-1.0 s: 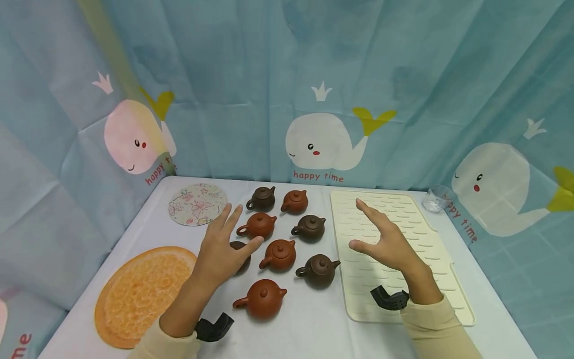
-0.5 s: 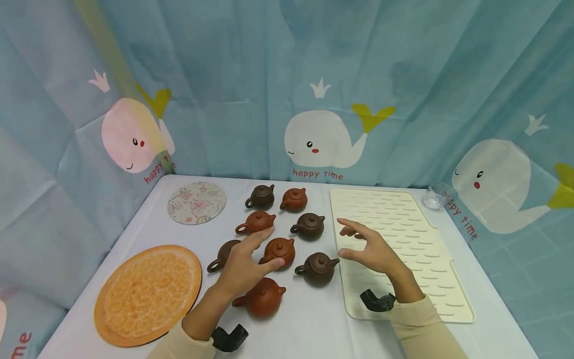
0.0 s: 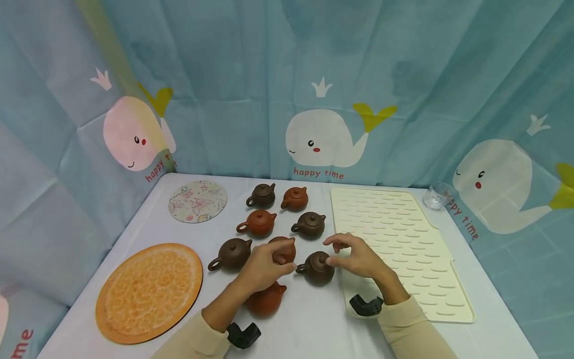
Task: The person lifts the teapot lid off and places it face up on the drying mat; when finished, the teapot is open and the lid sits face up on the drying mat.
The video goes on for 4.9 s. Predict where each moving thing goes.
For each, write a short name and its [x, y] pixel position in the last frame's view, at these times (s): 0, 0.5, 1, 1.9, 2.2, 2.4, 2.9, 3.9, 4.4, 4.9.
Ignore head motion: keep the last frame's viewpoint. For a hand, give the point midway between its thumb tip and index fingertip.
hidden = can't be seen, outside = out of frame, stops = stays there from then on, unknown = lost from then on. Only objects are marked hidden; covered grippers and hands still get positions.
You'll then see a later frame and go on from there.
dark brown teapot lid: [319, 261] [319, 261] [319, 261] [326, 251] [329, 249] [333, 247] [337, 242] [384, 255] [408, 266] [424, 276]
left hand: [289, 255] [298, 264] [296, 270] stops
right hand: [320, 256] [314, 262] [314, 263] [328, 254] [328, 242] [330, 246] [336, 248] [380, 258] [404, 268] [419, 277]

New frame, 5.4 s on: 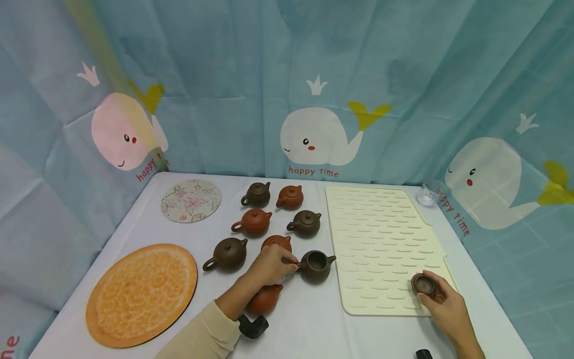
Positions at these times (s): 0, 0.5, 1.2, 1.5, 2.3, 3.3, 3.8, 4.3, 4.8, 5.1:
large red clay teapot lid: [265, 292] [265, 292] [265, 292] [265, 292] [265, 292] [265, 292] [265, 292] [265, 292] [258, 291] [265, 278]
left hand: [292, 268] [292, 267] [289, 259] [281, 250] [236, 268] [227, 288] [229, 295] [233, 298] stops
right hand: [417, 284] [419, 289] [425, 285] [426, 278] [372, 266] [284, 275] [253, 285] [249, 291] [250, 289] [261, 276]

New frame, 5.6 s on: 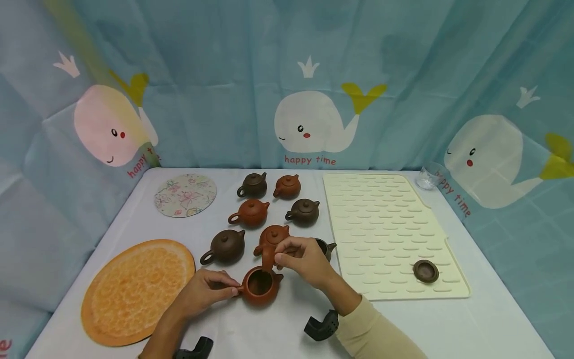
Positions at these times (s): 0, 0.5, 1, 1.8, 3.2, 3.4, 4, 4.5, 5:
large red clay teapot lid: [268, 257] [280, 249] [292, 239] [347, 244] [391, 270] [390, 272] [387, 274] [389, 279] [388, 279]
right hand: [268, 260] [280, 244] [292, 237] [342, 248] [386, 270] [384, 271] stops

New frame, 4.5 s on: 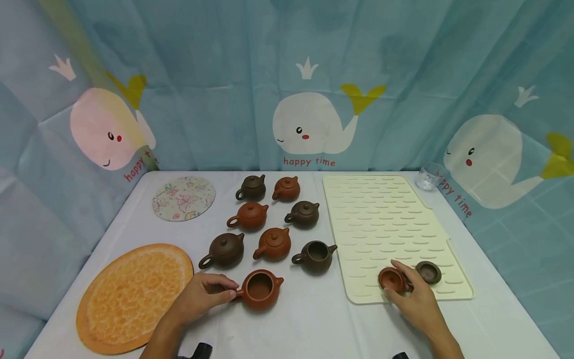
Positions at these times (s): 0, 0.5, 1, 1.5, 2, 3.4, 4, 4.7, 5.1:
left hand: [230, 293] [227, 287] [219, 259] [240, 245] [246, 248] [252, 252] stops
right hand: [384, 278] [386, 277] [386, 261] [370, 240] [330, 229] [266, 235] [264, 238] [266, 233] [275, 230]

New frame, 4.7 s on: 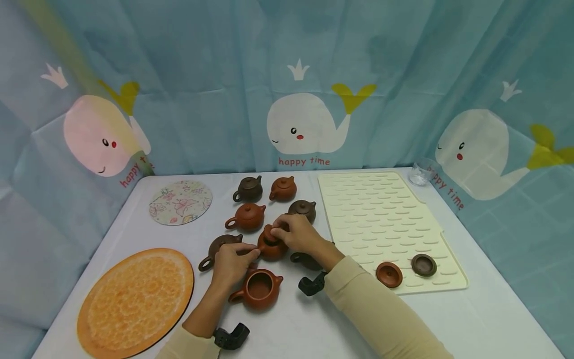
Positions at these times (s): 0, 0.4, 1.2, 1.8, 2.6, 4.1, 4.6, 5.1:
small red clay teapot lid: [271, 233] [274, 230] [296, 219] [326, 218] [373, 222] [406, 240] stops
right hand: [265, 233] [274, 230] [293, 214] [317, 220] [366, 223] [398, 242] stops

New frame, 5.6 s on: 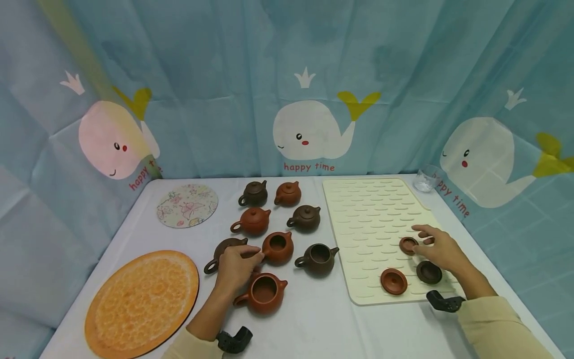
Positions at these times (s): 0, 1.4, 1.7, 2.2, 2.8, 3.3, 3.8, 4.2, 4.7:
left hand: [255, 254] [200, 252] [201, 257] [204, 261] stops
right hand: [409, 239] [389, 228] [374, 226] [340, 224] [294, 225] [258, 233] [237, 236] [231, 237] [218, 244]

